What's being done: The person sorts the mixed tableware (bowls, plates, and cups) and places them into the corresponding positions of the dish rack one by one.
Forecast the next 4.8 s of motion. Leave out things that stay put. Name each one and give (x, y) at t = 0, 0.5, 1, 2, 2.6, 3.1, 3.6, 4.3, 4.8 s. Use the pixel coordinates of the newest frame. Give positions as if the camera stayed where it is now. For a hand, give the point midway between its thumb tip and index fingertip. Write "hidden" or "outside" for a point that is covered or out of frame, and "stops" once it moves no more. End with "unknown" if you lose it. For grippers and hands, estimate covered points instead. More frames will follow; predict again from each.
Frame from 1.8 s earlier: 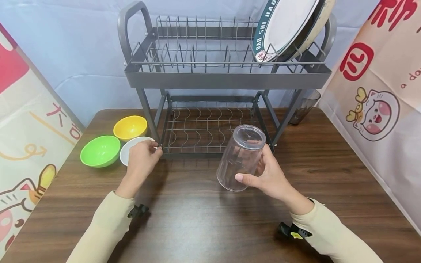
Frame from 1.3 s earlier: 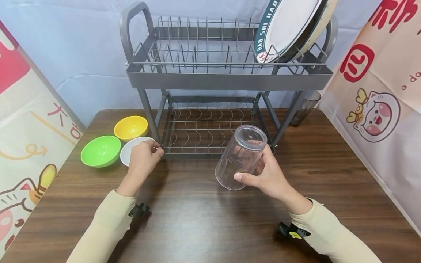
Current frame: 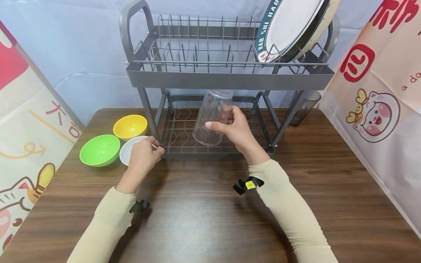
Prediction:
clear plastic cup: (212, 118) (208, 110) (200, 108) (184, 109) (179, 108) stops
right hand: (220, 118) (216, 107) (207, 104) (191, 105) (188, 104) (187, 105) (189, 104) (194, 117) (195, 120)

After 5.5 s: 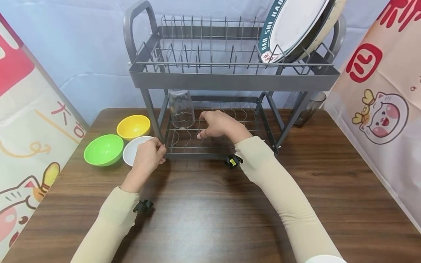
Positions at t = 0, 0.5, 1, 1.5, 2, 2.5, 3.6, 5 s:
right hand: (204, 128) (208, 134) (218, 135) (230, 137) (238, 144) (248, 152) (276, 157) (300, 128)

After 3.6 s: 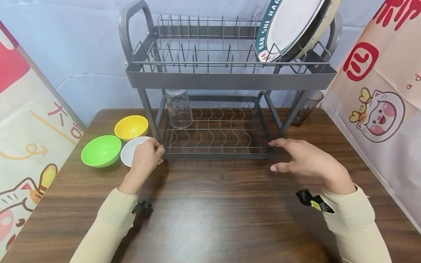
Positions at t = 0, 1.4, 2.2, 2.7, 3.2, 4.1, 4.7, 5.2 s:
right hand: (275, 156) (298, 126) (310, 112) (317, 107) (322, 99) (315, 101) (313, 104) (313, 108)

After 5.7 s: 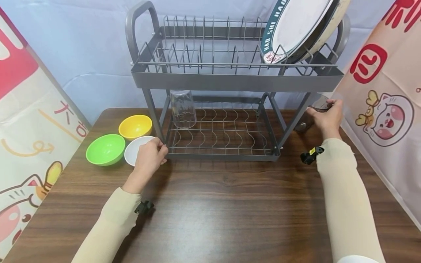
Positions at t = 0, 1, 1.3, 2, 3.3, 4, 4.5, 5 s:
dark smoky translucent cup: (312, 113) (310, 116) (313, 114) (317, 110) (313, 128) (312, 138) (308, 147) (298, 153)
right hand: (322, 105) (321, 106) (323, 103) (329, 96) (326, 114) (325, 130) (321, 137) (308, 146)

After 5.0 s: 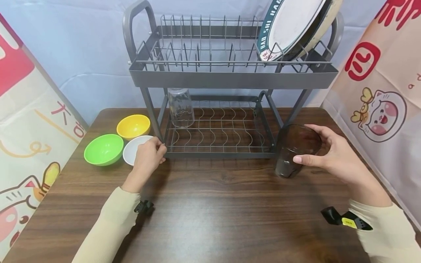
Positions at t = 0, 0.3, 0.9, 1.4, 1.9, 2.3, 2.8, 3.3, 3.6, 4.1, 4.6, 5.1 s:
dark smoky translucent cup: (295, 150) (283, 154) (264, 155) (251, 156) (239, 156) (232, 157) (231, 157) (230, 155) (229, 153) (229, 151) (226, 151) (221, 156)
left hand: (167, 148) (167, 147) (167, 148) (167, 147) (167, 148) (167, 147) (167, 147) (167, 146) (175, 149) (195, 161) (208, 164) (215, 170)
right hand: (305, 142) (292, 146) (273, 147) (260, 149) (249, 148) (241, 148) (241, 149) (239, 146) (239, 145) (239, 143) (236, 144) (230, 148)

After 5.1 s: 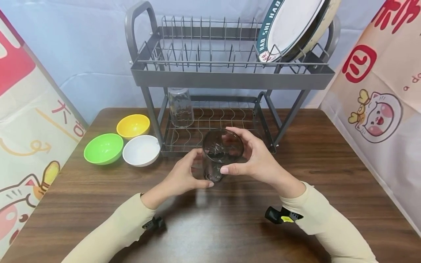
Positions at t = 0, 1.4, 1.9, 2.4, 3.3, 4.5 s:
dark smoky translucent cup: (220, 155) (220, 154) (218, 156) (220, 160) (218, 172) (220, 169)
left hand: (214, 169) (209, 169) (204, 165) (206, 166) (211, 173) (200, 168)
right hand: (229, 148) (240, 144) (252, 146) (248, 156) (229, 173) (232, 171)

